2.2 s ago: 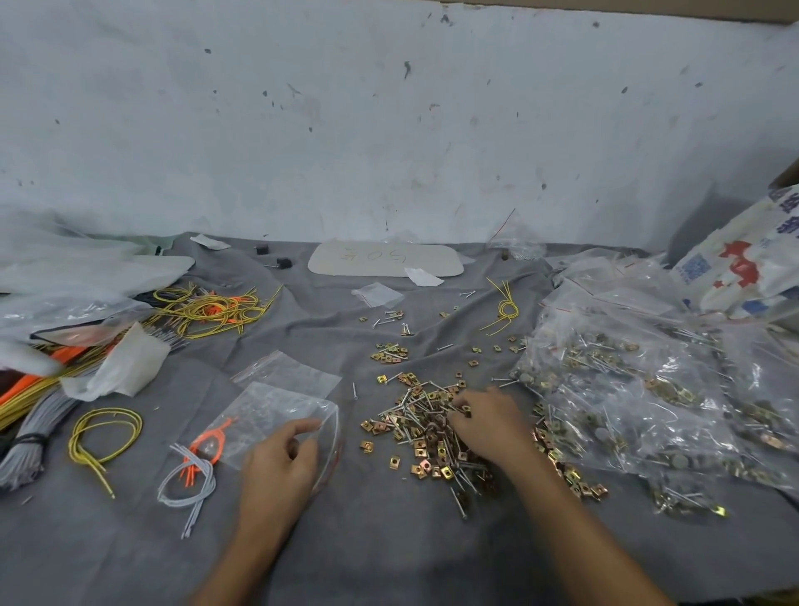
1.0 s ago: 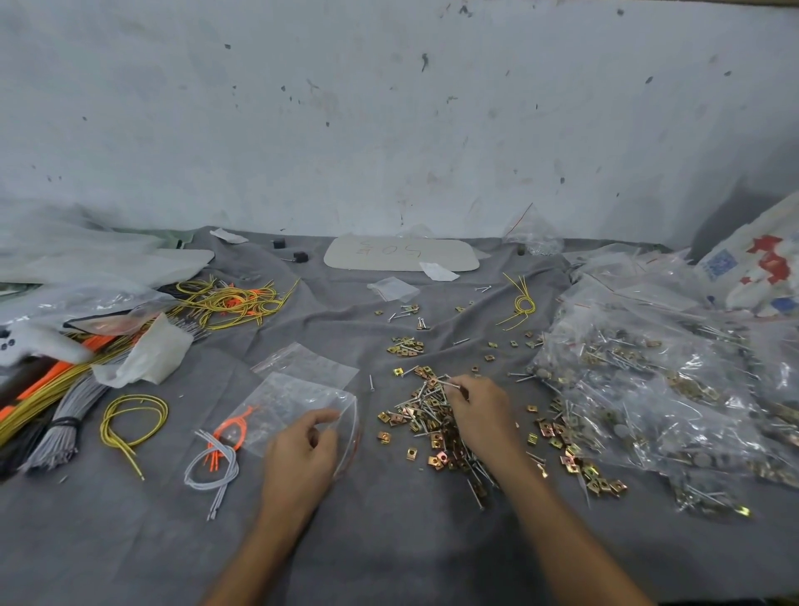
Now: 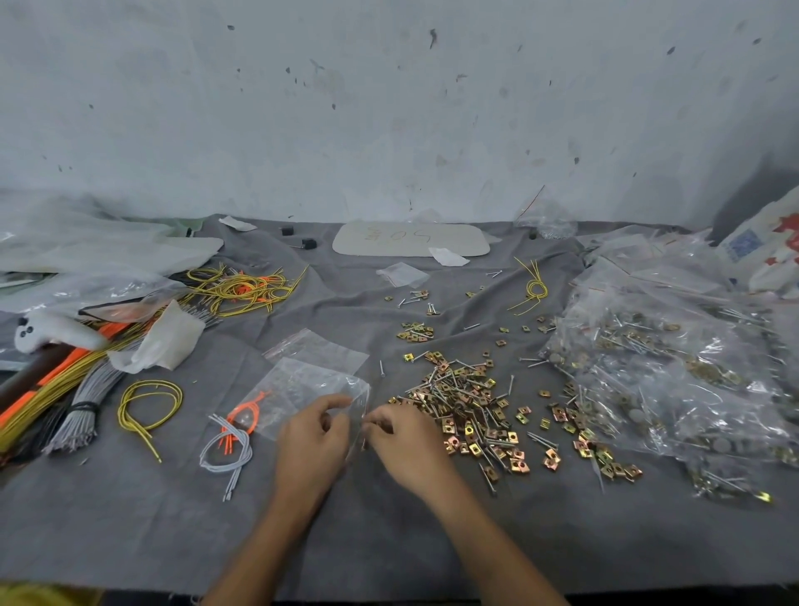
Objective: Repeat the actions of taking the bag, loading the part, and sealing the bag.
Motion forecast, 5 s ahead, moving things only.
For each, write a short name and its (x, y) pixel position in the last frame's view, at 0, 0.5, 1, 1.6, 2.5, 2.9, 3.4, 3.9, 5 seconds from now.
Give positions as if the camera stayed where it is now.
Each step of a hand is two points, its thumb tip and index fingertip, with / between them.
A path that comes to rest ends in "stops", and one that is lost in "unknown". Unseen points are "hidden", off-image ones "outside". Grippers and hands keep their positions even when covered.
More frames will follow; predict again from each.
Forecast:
right hand: (364, 423)/(360, 431) (378, 434)/(357, 428) (369, 437)/(369, 427) (388, 422)/(393, 433) (363, 440)/(365, 440) (383, 428)/(376, 422) (460, 398)/(457, 401) stops

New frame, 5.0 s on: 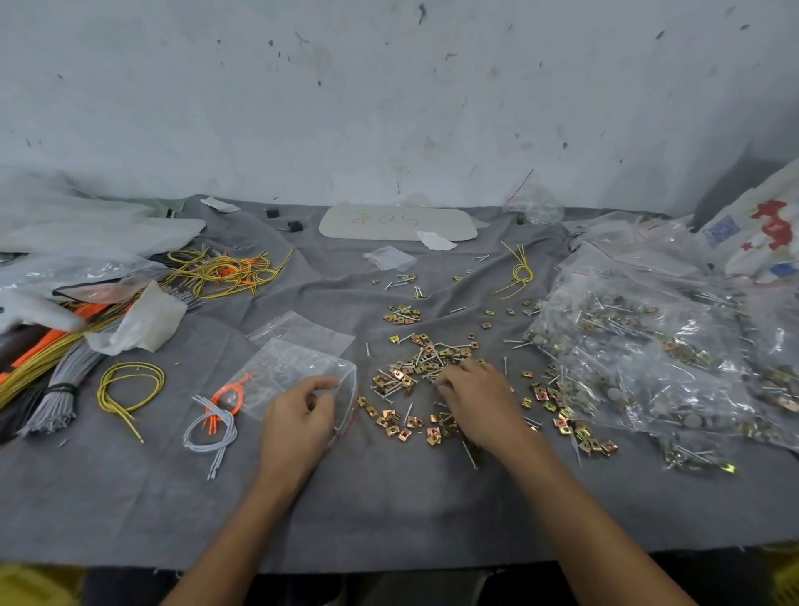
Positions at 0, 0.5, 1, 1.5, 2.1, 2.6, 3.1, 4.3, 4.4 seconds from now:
clear zip bag with red seal: (297, 376) (296, 376) (299, 377) (297, 373) (300, 370) (298, 380) (306, 392) (345, 387) (357, 387)
left hand: (327, 393)/(340, 383) (326, 394)/(339, 382) (326, 395)/(339, 382) (328, 400)/(342, 386) (327, 402)/(345, 388) (335, 409)/(346, 392) (335, 490)/(326, 449) (287, 355)/(289, 336) (296, 358)/(298, 350)
right hand: (443, 380)/(440, 384) (422, 370)/(420, 381) (371, 401)/(364, 397) (340, 408)/(338, 399) (337, 411)/(332, 394) (355, 395)/(359, 382) (364, 387)/(356, 366) (372, 294)/(353, 297) (373, 296)/(354, 298)

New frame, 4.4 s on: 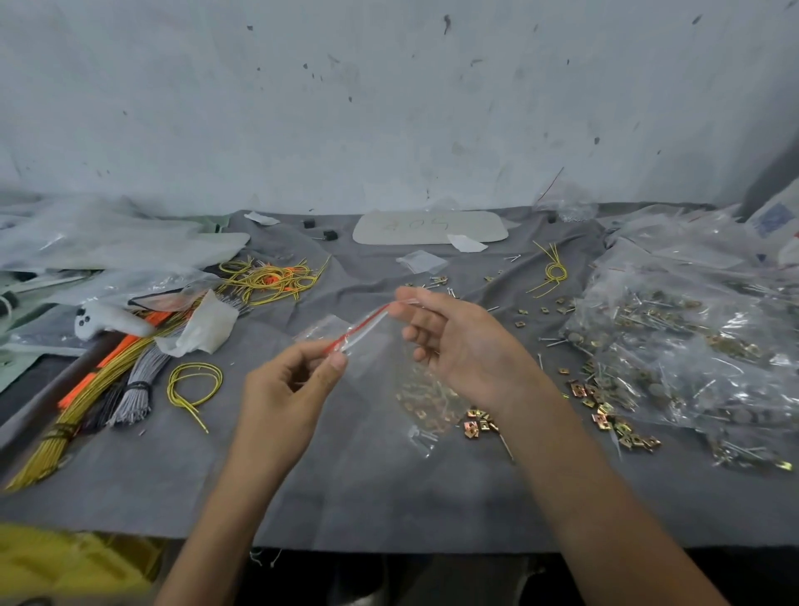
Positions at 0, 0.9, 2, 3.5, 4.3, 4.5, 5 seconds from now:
clear zip bag with red seal: (399, 380) (362, 364) (357, 361) (347, 382) stops
left hand: (343, 354)/(345, 347) (326, 330)/(337, 332) (339, 337)/(350, 322) (371, 380)/(380, 377) (364, 391)/(381, 376) stops
right hand: (412, 296)/(394, 299) (348, 295)/(355, 302) (347, 366)/(364, 333) (456, 404)/(452, 411) (413, 395)/(425, 387) (440, 378)/(445, 393) (433, 430)/(431, 415)

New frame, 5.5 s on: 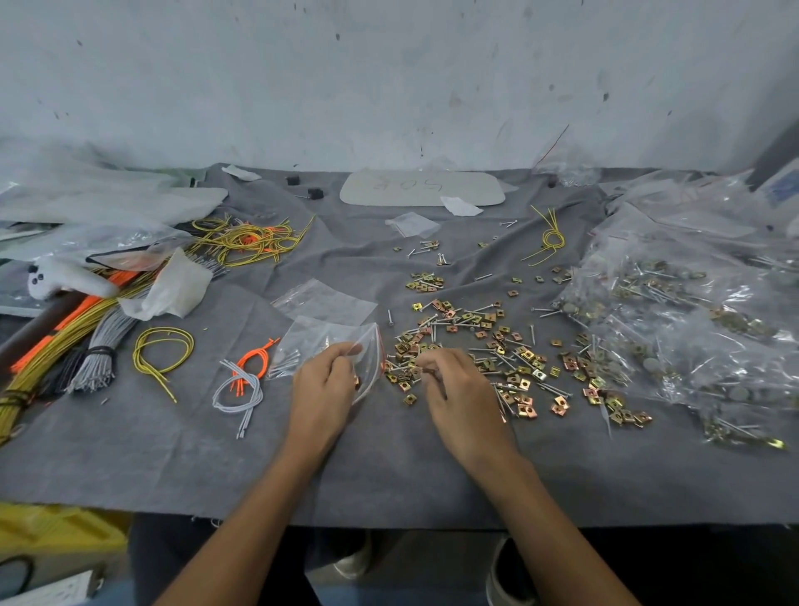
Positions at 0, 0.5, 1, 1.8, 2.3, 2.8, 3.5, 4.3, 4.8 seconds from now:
right hand: (427, 377)/(416, 363) (379, 365)/(373, 357) (421, 362)/(416, 351) (376, 373)/(369, 364) (410, 384)/(409, 374) (405, 378)/(403, 376) (414, 372)/(410, 370) (413, 384)/(408, 377) (396, 382)/(396, 372)

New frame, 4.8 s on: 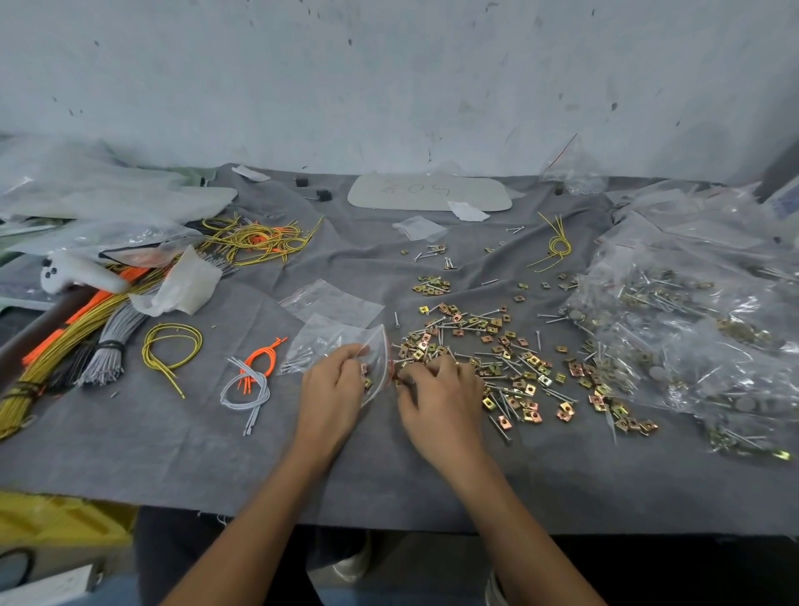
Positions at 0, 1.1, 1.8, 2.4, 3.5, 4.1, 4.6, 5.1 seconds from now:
clear zip bag with red seal: (333, 351) (346, 359) (325, 382) (375, 441) (463, 450) (467, 457) (477, 460) (514, 387)
left hand: (351, 363)/(370, 348) (384, 418)/(371, 411) (315, 357)/(311, 359) (367, 387)/(371, 397) (387, 381)/(383, 385) (442, 411)/(436, 415) (468, 410)/(460, 406) (441, 367)/(439, 354)
right hand: (402, 383)/(403, 374) (413, 388)/(403, 386) (351, 357)/(362, 357) (381, 396)/(386, 382) (508, 403)/(557, 414) (481, 419)/(477, 412) (481, 411)/(490, 410) (554, 325)/(544, 334)

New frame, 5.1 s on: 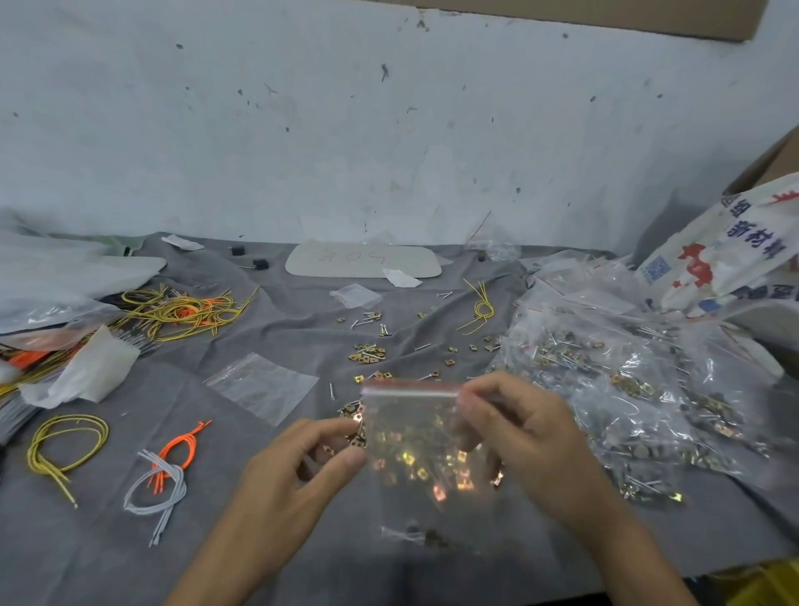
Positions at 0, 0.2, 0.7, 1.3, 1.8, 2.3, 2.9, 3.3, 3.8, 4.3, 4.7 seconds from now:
clear zip bag with red seal: (431, 465) (469, 379) (533, 370) stops
small clear zip bag: (262, 387) (262, 387) (273, 394) (312, 441) (302, 470) (248, 407) (268, 456) (252, 444) (259, 435) stops
left hand: (364, 449)/(364, 434) (290, 425)/(297, 408) (283, 424)/(282, 428) (332, 487)/(328, 481) (247, 457)/(256, 483) (233, 447)/(228, 449) (263, 480)/(283, 454) (265, 464)/(278, 448) (285, 447)/(302, 427) stops
right hand: (464, 400)/(456, 409) (514, 326)/(506, 331) (567, 362)/(573, 355) (310, 457)/(325, 430) (344, 462)/(321, 451) (303, 471)/(320, 445) (308, 505)/(277, 487) (361, 458)/(348, 448) (407, 443)/(408, 444) (406, 435)/(407, 443) (324, 456)/(329, 464)

